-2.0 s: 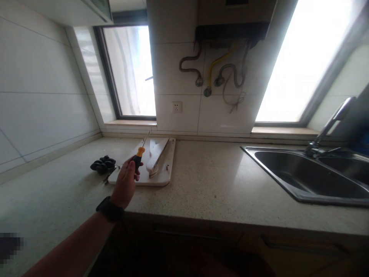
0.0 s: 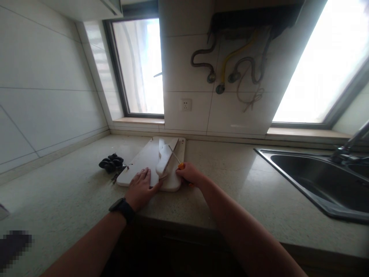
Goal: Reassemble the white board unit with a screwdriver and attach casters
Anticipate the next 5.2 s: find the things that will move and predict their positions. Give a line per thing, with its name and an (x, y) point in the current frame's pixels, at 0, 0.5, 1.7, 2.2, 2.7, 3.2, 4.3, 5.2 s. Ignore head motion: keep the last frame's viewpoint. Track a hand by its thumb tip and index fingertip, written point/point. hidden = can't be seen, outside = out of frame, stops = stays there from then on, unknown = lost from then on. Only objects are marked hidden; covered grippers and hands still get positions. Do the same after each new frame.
orange and black screwdriver: (180, 165) (192, 182) (266, 181) (262, 179) (284, 201) (292, 220) (259, 207) (256, 186)
large white rectangular board: (155, 163) (174, 170) (202, 191) (202, 190) (211, 194) (213, 194) (203, 186) (203, 186)
white wavy-edged panel: (164, 156) (182, 164) (203, 178) (205, 179) (213, 184) (215, 189) (202, 180) (203, 180)
left hand: (161, 182)/(150, 170) (165, 197)/(162, 174) (165, 224)/(170, 183) (164, 221)/(172, 183) (164, 205)/(167, 177) (154, 230)/(166, 178) (149, 175)/(154, 172) (153, 175)/(155, 172)
right hand: (174, 171)/(177, 174) (184, 191)/(185, 191) (257, 176)/(258, 184) (252, 180)/(255, 186) (271, 206)/(270, 205) (280, 227)/(275, 218) (252, 213)/(254, 214) (246, 193)/(250, 195)

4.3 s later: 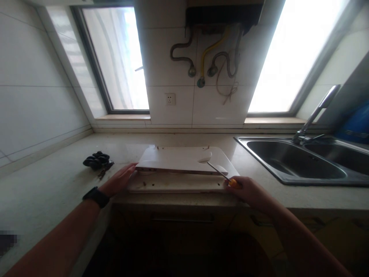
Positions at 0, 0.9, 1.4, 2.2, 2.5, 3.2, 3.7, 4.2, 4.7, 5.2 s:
orange and black screwdriver: (231, 182) (229, 166) (239, 162) (239, 164) (238, 165) (236, 167) (237, 167) (237, 170) stops
white wavy-edged panel: (181, 163) (182, 164) (186, 165) (185, 167) (184, 167) (184, 170) stops
left hand: (135, 167)/(141, 164) (139, 166)/(142, 164) (142, 165)/(144, 170) (141, 165)/(144, 169) (140, 165)/(143, 169) (142, 172)/(145, 170) (143, 174)/(142, 180) (143, 175)/(143, 177) stops
right hand: (226, 187)/(228, 189) (221, 173)/(225, 174) (229, 163)/(232, 171) (228, 164)/(230, 174) (227, 166)/(230, 175) (226, 172)/(227, 172) (228, 172)/(227, 171) (229, 177)/(227, 174) (229, 180)/(228, 174) (229, 175)/(228, 174)

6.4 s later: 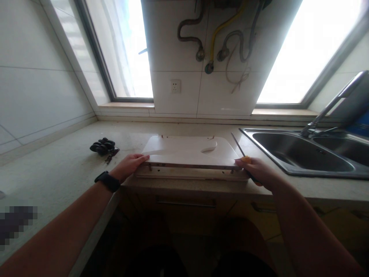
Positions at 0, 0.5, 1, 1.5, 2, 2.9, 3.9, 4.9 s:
orange and black screwdriver: (246, 159) (247, 161) (249, 161) (252, 162) (251, 163) (250, 165) (250, 165) (253, 166)
white wavy-edged panel: (191, 158) (190, 160) (191, 160) (192, 161) (193, 163) (192, 165) (193, 167) (197, 171)
white wavy-edged panel: (185, 146) (185, 146) (185, 146) (185, 146) (185, 146) (185, 146) (183, 148) (155, 151)
left hand: (151, 158)/(151, 163) (151, 160)/(151, 164) (150, 159)/(151, 161) (147, 161)/(149, 160) (147, 166)/(147, 163) (146, 167)/(147, 165) (152, 155)/(151, 150) (129, 166)/(125, 161)
right hand: (236, 161)/(241, 169) (235, 163)/(233, 163) (234, 165)/(234, 163) (236, 167)/(236, 164) unknown

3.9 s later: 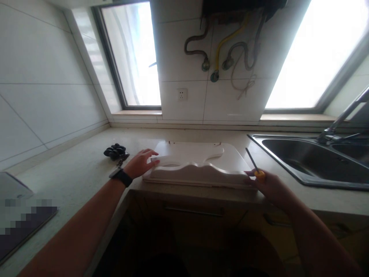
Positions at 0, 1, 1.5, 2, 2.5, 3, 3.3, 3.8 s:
orange and black screwdriver: (259, 174) (261, 175) (292, 187) (294, 188) (293, 188) (292, 190) (291, 190) (291, 198)
large white rectangular board: (196, 163) (201, 165) (212, 169) (214, 168) (215, 169) (213, 168) stops
white wavy-edged panel: (199, 174) (203, 178) (222, 186) (222, 186) (223, 186) (221, 185) (221, 186) (223, 187)
white wavy-edged panel: (189, 155) (162, 157) (159, 159) (152, 163) (140, 170) (140, 161) (137, 166) (137, 166)
left hand: (159, 161)/(159, 156) (137, 171)/(134, 166) (134, 174)/(131, 169) (129, 182)/(126, 174) (124, 192)/(118, 187) (133, 178)/(124, 175) (164, 195)/(166, 167) (172, 193)/(184, 175)
right hand: (245, 179)/(244, 175) (253, 182)/(252, 181) (282, 193)/(279, 191) (282, 194)/(280, 191) (282, 195)/(280, 192) (281, 194)/(280, 191) (280, 195)/(279, 190) (278, 204)/(276, 188)

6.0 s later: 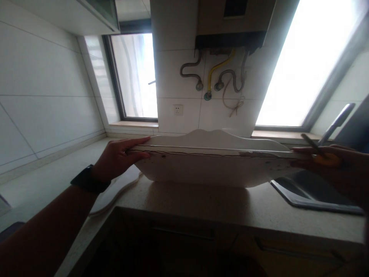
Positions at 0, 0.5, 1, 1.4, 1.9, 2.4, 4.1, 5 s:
orange and black screwdriver: (323, 158) (304, 150) (290, 144) (273, 141) (258, 152) (257, 160) (271, 183) (236, 202)
large white rectangular board: (205, 167) (203, 158) (205, 156) (207, 160) (207, 178) (208, 188) (206, 183) (190, 171)
white wavy-edged panel: (213, 140) (207, 130) hidden hidden hidden hidden hidden hidden
left hand: (149, 154)/(148, 137) (155, 139)/(155, 129) (161, 127)/(161, 123) (168, 125)/(166, 127) (173, 138)/(172, 144) (175, 149)/(171, 154) (182, 203)/(182, 186) (184, 219)/(193, 191)

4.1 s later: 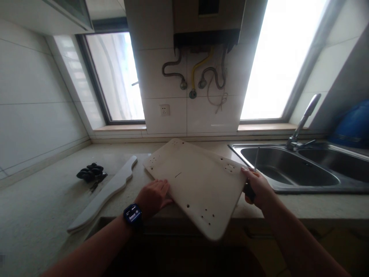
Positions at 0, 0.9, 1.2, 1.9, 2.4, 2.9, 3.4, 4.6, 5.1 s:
orange and black screwdriver: (253, 174) (220, 197) (209, 210) (214, 181) (221, 192) (224, 171) (205, 155) (238, 188) (246, 196)
large white rectangular board: (195, 181) (176, 171) (170, 169) (163, 164) (163, 164) (161, 165) (160, 163) (176, 169) (179, 172)
white wavy-edged panel: hidden hidden hidden (185, 170) (185, 170) (176, 175) (179, 173) (180, 196) (182, 201)
left hand: (171, 204)/(170, 187) (171, 220)/(180, 191) (152, 204)/(166, 191) (138, 196)/(136, 205) (156, 185)/(161, 197) (139, 187)/(137, 203) (137, 186)/(136, 207) (126, 178)/(129, 185) (127, 180)/(132, 183)
right hand: (241, 168)/(242, 170) (208, 184)/(211, 184) (193, 197)/(199, 190) (202, 179)/(201, 174) (209, 189)/(208, 186) (215, 169)/(214, 166) (199, 144)/(201, 151) (227, 176)/(229, 180) (238, 180)/(237, 186)

